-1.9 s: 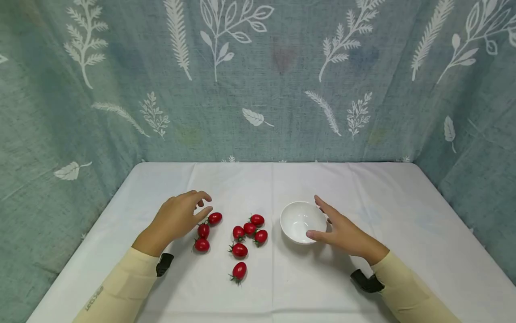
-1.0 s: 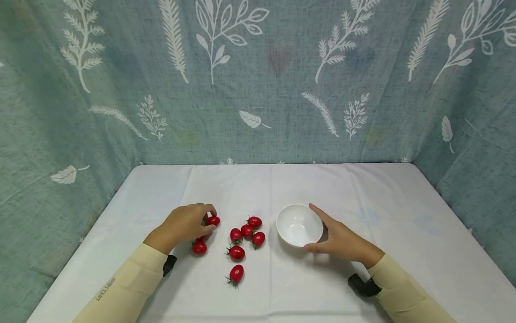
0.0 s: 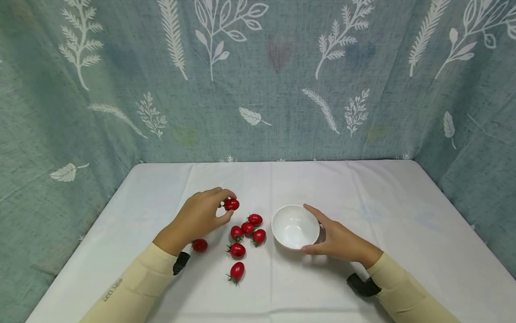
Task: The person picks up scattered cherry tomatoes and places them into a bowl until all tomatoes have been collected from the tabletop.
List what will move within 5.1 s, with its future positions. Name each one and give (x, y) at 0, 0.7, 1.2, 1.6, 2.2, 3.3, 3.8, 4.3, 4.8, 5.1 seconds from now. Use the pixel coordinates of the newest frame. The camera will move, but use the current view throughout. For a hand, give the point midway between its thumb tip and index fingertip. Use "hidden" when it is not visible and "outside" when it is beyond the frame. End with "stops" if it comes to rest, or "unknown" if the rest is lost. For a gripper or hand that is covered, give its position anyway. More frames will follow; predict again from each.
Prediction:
red cherry tomato: (231, 205) (268, 211) (284, 220) (286, 227) (284, 232) (288, 234) stops
left hand: (224, 207) (259, 211) (274, 221) (276, 228) (275, 234) (246, 222) (196, 214) (176, 229) (176, 232) (179, 232)

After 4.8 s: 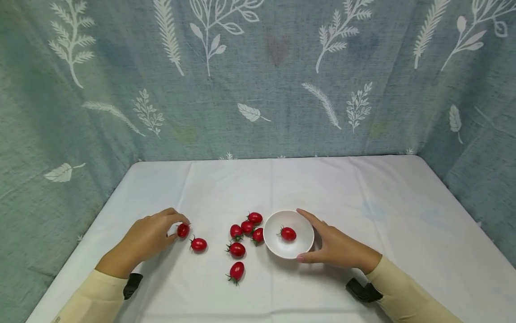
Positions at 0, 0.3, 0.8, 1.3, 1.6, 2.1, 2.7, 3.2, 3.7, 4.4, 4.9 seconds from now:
red cherry tomato: (183, 231) (186, 230) (190, 225) (206, 218) (225, 215) (249, 218) (276, 225) (282, 232) (282, 235) stops
left hand: (174, 232) (177, 232) (184, 227) (198, 219) (216, 217) (242, 220) (266, 227) (272, 233) stops

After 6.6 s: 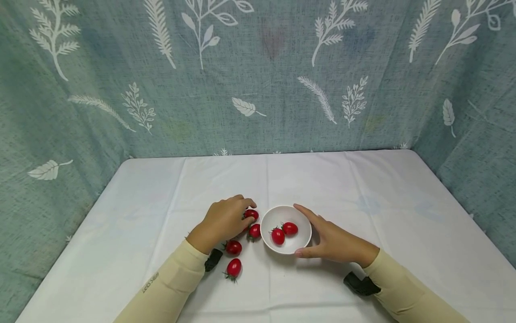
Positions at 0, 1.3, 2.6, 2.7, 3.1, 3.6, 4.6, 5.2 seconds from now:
red cherry tomato: (252, 215) (254, 208) (273, 216) (275, 218) (276, 224) (277, 226) (275, 231) (275, 233)
left hand: (245, 214) (246, 210) (265, 218) (266, 220) (268, 224) (268, 228) (267, 230) (256, 216)

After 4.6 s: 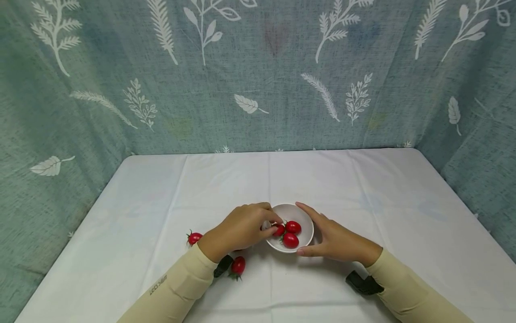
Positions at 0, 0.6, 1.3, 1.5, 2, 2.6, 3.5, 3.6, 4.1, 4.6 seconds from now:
red cherry tomato: (258, 227) (258, 227) (258, 227) (256, 228) (256, 228) (257, 225) (260, 210) (262, 210) (269, 212) (276, 219)
left hand: (270, 228) (258, 214) (248, 228) (247, 230) (249, 231) (249, 228) (251, 212) (253, 212) (260, 212) (266, 220)

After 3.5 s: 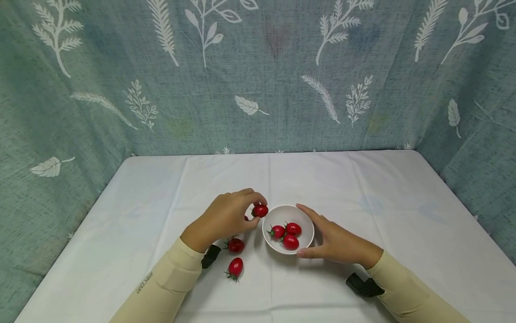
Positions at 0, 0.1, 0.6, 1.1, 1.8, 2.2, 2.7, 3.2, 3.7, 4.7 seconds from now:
red cherry tomato: (260, 211) (262, 211) (270, 214) (276, 220) (281, 229) (284, 231) (285, 232) (282, 236) stops
left hand: (251, 214) (253, 213) (261, 213) (267, 222) (273, 231) (274, 232) (273, 229) (271, 227) (267, 221) (241, 215)

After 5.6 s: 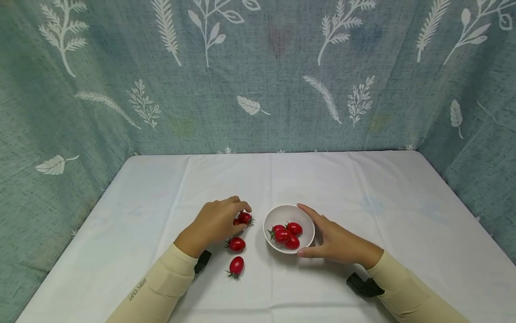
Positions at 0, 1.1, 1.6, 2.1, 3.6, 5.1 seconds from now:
red cherry tomato: (244, 218) (247, 220) (248, 220) (250, 219) (269, 218) (276, 230)
left hand: (238, 221) (239, 223) (240, 222) (241, 221) (262, 220) (268, 231)

